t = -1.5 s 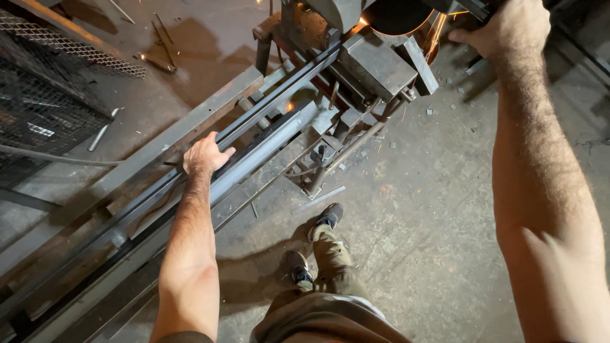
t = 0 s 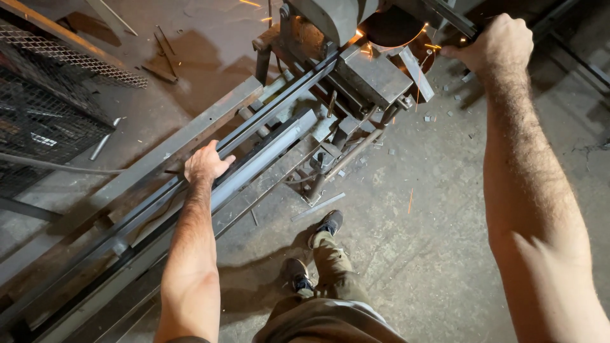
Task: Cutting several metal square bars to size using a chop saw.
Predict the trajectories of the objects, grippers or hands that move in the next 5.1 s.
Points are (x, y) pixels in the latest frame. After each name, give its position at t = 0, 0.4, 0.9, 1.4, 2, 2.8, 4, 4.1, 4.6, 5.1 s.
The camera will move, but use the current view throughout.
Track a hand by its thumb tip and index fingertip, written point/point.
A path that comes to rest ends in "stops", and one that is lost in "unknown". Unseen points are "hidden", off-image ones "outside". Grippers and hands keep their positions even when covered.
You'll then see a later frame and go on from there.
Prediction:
right hand: (443, 54)/(482, 30) (445, 54)/(489, 33) (444, 56)/(485, 32) (444, 60)/(482, 38) (446, 61)/(486, 43) (446, 66)/(487, 49) (446, 71)/(487, 55) (446, 70)/(487, 53) (446, 74)/(490, 63) (445, 75)/(490, 63)

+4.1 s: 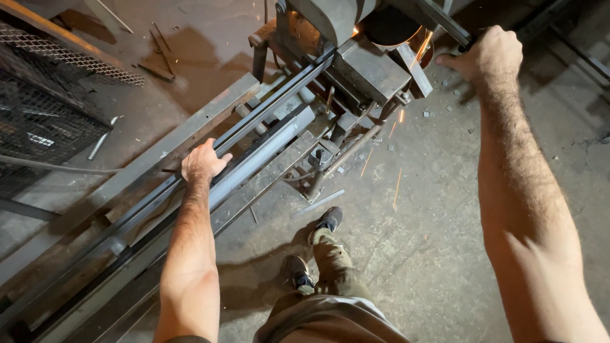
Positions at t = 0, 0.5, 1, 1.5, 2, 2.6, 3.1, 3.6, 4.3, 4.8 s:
right hand: (438, 61)/(477, 43) (438, 65)/(481, 53) (437, 65)/(481, 52) (436, 69)/(478, 56) (438, 72)/(479, 56) (438, 74)/(482, 62) (439, 76)/(482, 64) (437, 80)/(479, 71) (435, 82)/(473, 73) (436, 80)/(471, 73)

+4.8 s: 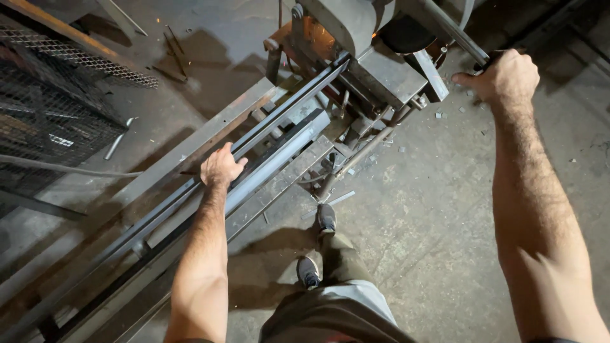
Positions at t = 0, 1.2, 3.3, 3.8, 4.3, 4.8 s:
long dark steel bar: (193, 186) (191, 201) outside outside outside outside
left hand: (246, 161)/(230, 150) (189, 219)/(162, 200) outside outside outside outside

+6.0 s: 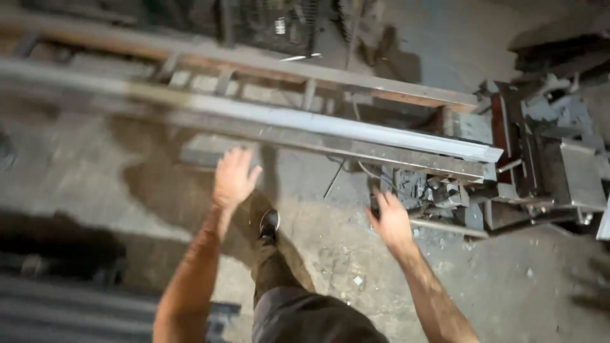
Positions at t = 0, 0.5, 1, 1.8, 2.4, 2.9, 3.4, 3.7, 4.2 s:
long gray steel bar: (257, 113) (323, 159) (334, 132) (386, 152) (404, 173) (418, 172) (408, 177) stops
left hand: (260, 166)/(249, 147) (256, 159)/(248, 135) (274, 132)/(277, 104) (330, 127)/(321, 125) (352, 146)/(345, 142) (357, 150)/(352, 148) (356, 154)/(349, 150) (353, 154)/(345, 150) (358, 157)/(352, 153)
right hand: (367, 208)/(376, 189) (363, 178)/(371, 158) (384, 155)/(401, 126) (455, 175)/(459, 167) (475, 193)/(476, 181) (487, 196)/(494, 186) (480, 200)/(482, 196) stops

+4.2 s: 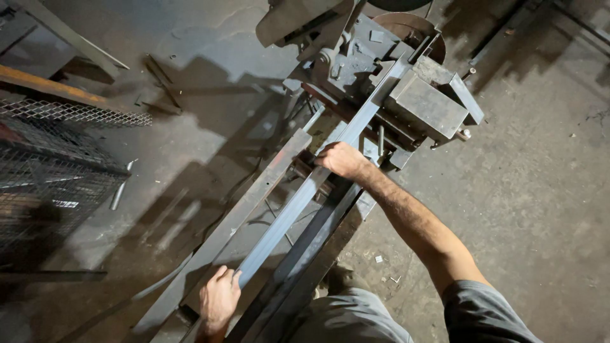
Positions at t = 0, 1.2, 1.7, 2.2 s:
chop saw cutting head with handle: (334, 13) hidden hidden (414, 75)
long gray steel bar: (279, 227) (247, 202) (236, 214) (229, 219)
left hand: (238, 273)/(232, 275) (262, 211)/(248, 190) (262, 204)/(247, 184) (263, 203)/(247, 188)

